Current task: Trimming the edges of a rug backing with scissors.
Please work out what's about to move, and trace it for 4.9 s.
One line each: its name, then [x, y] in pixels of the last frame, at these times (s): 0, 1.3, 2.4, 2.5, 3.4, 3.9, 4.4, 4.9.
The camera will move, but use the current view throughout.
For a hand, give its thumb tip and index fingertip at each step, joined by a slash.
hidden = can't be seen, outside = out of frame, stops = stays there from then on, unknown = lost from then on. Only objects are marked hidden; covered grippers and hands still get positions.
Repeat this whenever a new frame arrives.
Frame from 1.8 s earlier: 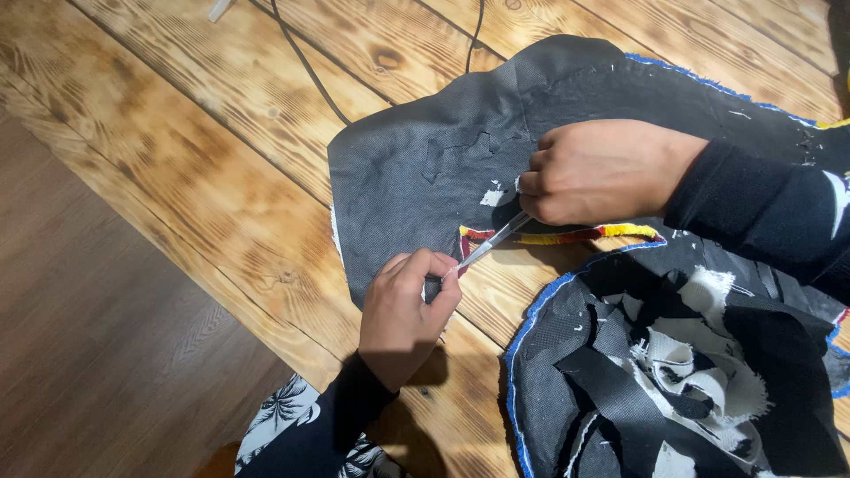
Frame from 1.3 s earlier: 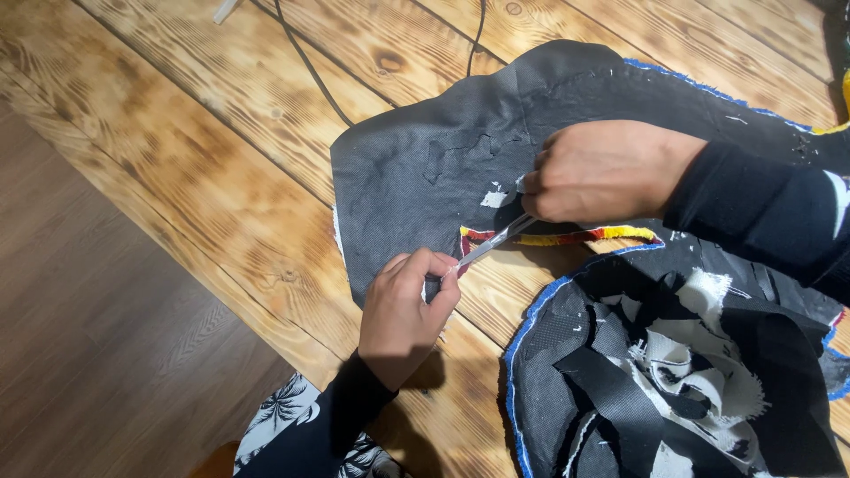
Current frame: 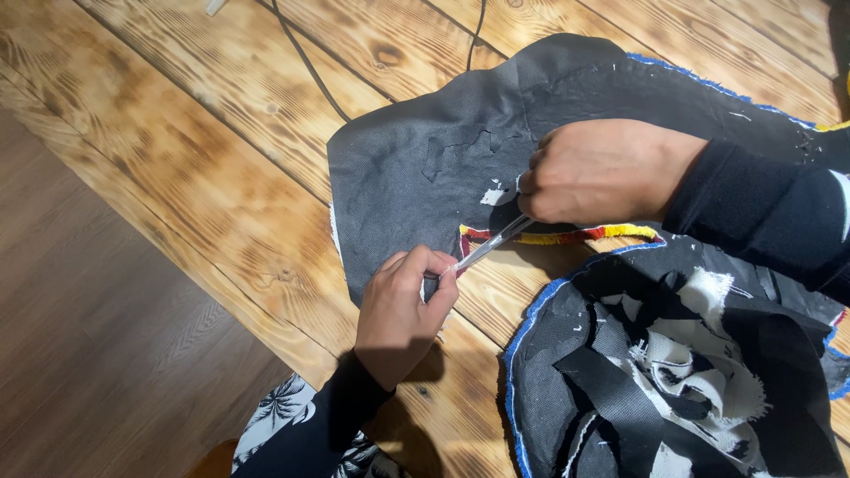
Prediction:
metal scissors: [501, 238] [503, 236] [509, 239] [528, 223] outside outside outside [560, 224]
black-backed shaped rug: [584, 212] [587, 214] [590, 213] [596, 215] [682, 249] [707, 269] [682, 280] [673, 276]
left hand: [453, 275]/[442, 275] [451, 275]/[444, 272] [452, 275]/[448, 278] [454, 284]/[446, 282] [462, 319]/[452, 317] [451, 235]/[455, 210] [435, 216]/[412, 215] [427, 212]/[419, 204]
right hand: [551, 208]/[547, 197] [557, 210]/[558, 199] [558, 211]/[561, 200] [588, 219]/[561, 187] outside [825, 364]/outside [806, 364]/[825, 385] [585, 274]/[588, 215]

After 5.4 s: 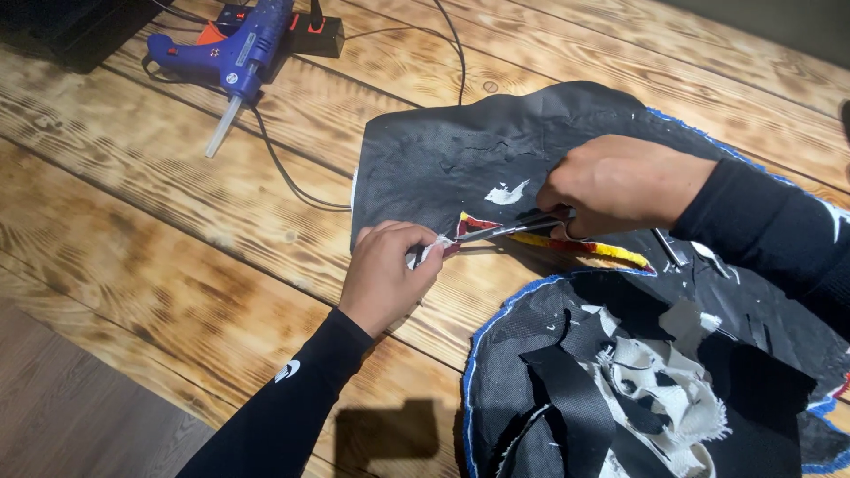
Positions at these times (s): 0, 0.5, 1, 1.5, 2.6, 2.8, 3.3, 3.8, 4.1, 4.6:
metal scissors: [511, 228] [504, 226] [493, 226] stops
right hand: [571, 233]/[546, 209] [558, 229]/[542, 209] [538, 195]/[561, 192] [545, 231]/[544, 207] [547, 242]/[550, 212] [548, 243]/[551, 214] [540, 223]/[543, 209] [545, 237]/[546, 212] [539, 227]/[537, 209] [540, 229]/[537, 207]

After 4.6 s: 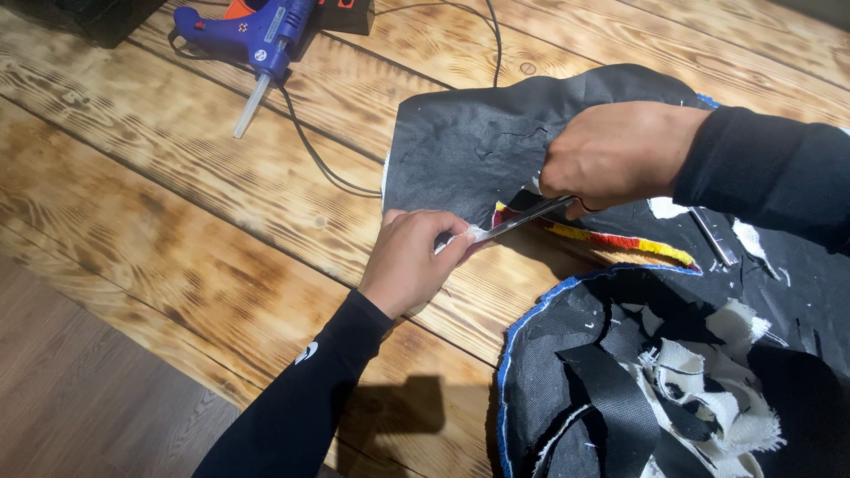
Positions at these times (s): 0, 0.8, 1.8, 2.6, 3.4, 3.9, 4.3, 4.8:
left hand: [473, 237]/[469, 247] [471, 236]/[467, 243] [470, 236]/[459, 243] [469, 235]/[459, 240] [469, 251]/[458, 239] [463, 233]/[455, 244] [464, 234]/[455, 245] [461, 242]/[447, 246]
right hand: [571, 220]/[569, 197] [562, 204]/[568, 193] [571, 231]/[573, 203] [569, 231]/[572, 204] [569, 224]/[568, 207] [566, 248]/[570, 222] [565, 260]/[582, 234] [571, 242]/[582, 220]

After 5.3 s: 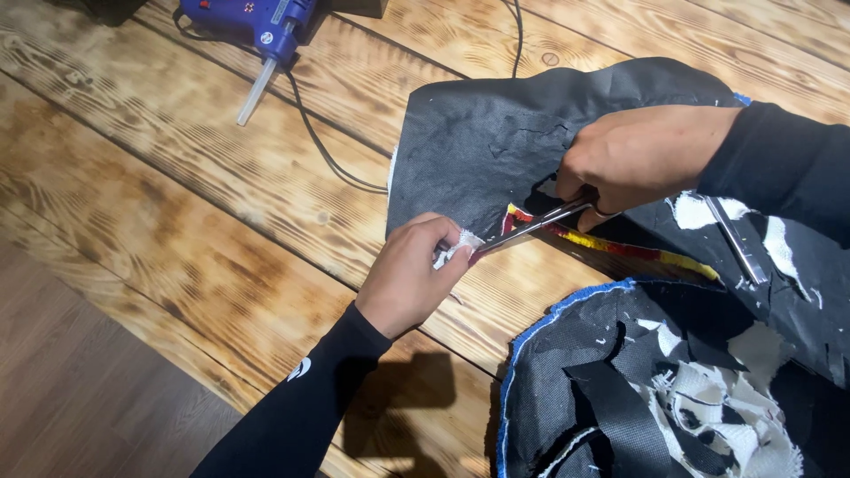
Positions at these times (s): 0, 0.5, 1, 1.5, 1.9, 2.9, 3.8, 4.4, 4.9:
metal scissors: [531, 227] [530, 220] [524, 213] [524, 219] [527, 219] [530, 223] [533, 216] [530, 216] [538, 202]
right hand: [582, 234]/[579, 208] [575, 222]/[571, 205] [560, 194]/[563, 186] [565, 199]/[565, 191] [567, 216]/[573, 198] [574, 236]/[581, 216] [582, 232]/[582, 210] [580, 232]/[583, 214] [573, 226]/[570, 204]

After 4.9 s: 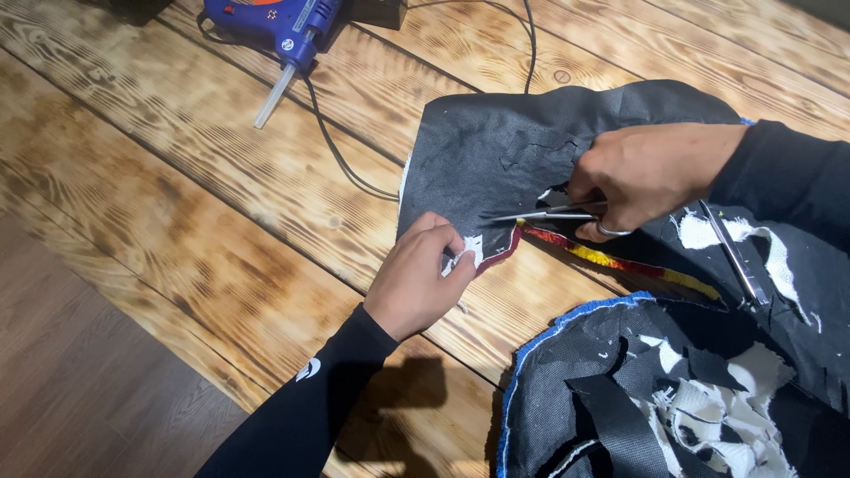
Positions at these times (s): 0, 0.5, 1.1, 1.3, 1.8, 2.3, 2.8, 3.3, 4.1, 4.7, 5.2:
metal scissors: [547, 215] [541, 235] [536, 228] [543, 235] [544, 223] [561, 225] [563, 226] [560, 232] [540, 245] stops
left hand: [471, 256]/[455, 260] [470, 256]/[454, 263] [473, 256]/[454, 262] [472, 257]/[454, 262] [479, 255]/[458, 252] [472, 213]/[472, 215] [486, 233]/[475, 204] [478, 273]/[461, 254] [475, 260]/[466, 261] stops
right hand: [582, 240]/[579, 218] [597, 252]/[603, 235] [581, 254]/[579, 231] [594, 262]/[591, 234] [582, 254]/[591, 227] [605, 248]/[614, 217] [611, 250]/[614, 220] [618, 245]/[615, 229] [603, 245]/[571, 223] [594, 253]/[593, 237] [591, 258]/[597, 237]

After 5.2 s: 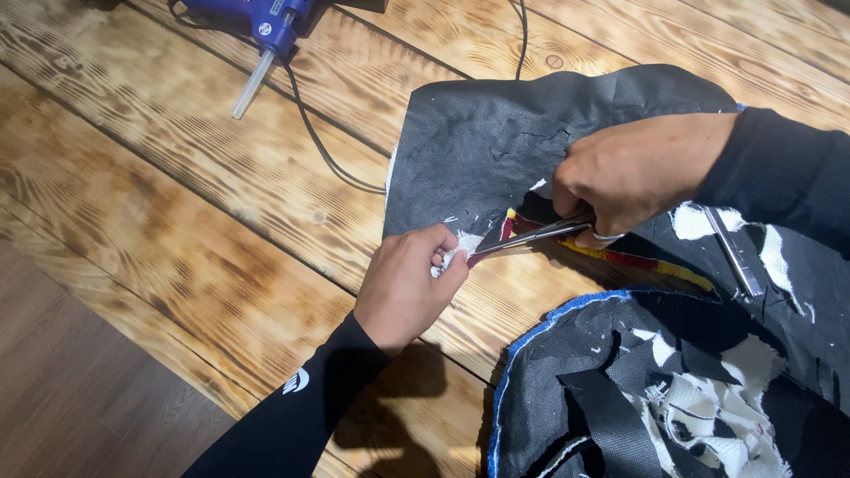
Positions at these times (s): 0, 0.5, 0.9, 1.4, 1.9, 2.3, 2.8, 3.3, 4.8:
metal scissors: [534, 236] [537, 238] [533, 243] [531, 241] [531, 246] [533, 248] [535, 233] [535, 233] [524, 219]
right hand: [583, 249]/[590, 227] [601, 249]/[603, 232] [602, 248]/[591, 231] [598, 248]/[589, 232] [597, 248]/[592, 236] [597, 251]/[580, 230] [592, 237]/[587, 223] [594, 236]/[587, 222] [565, 206]/[562, 198]

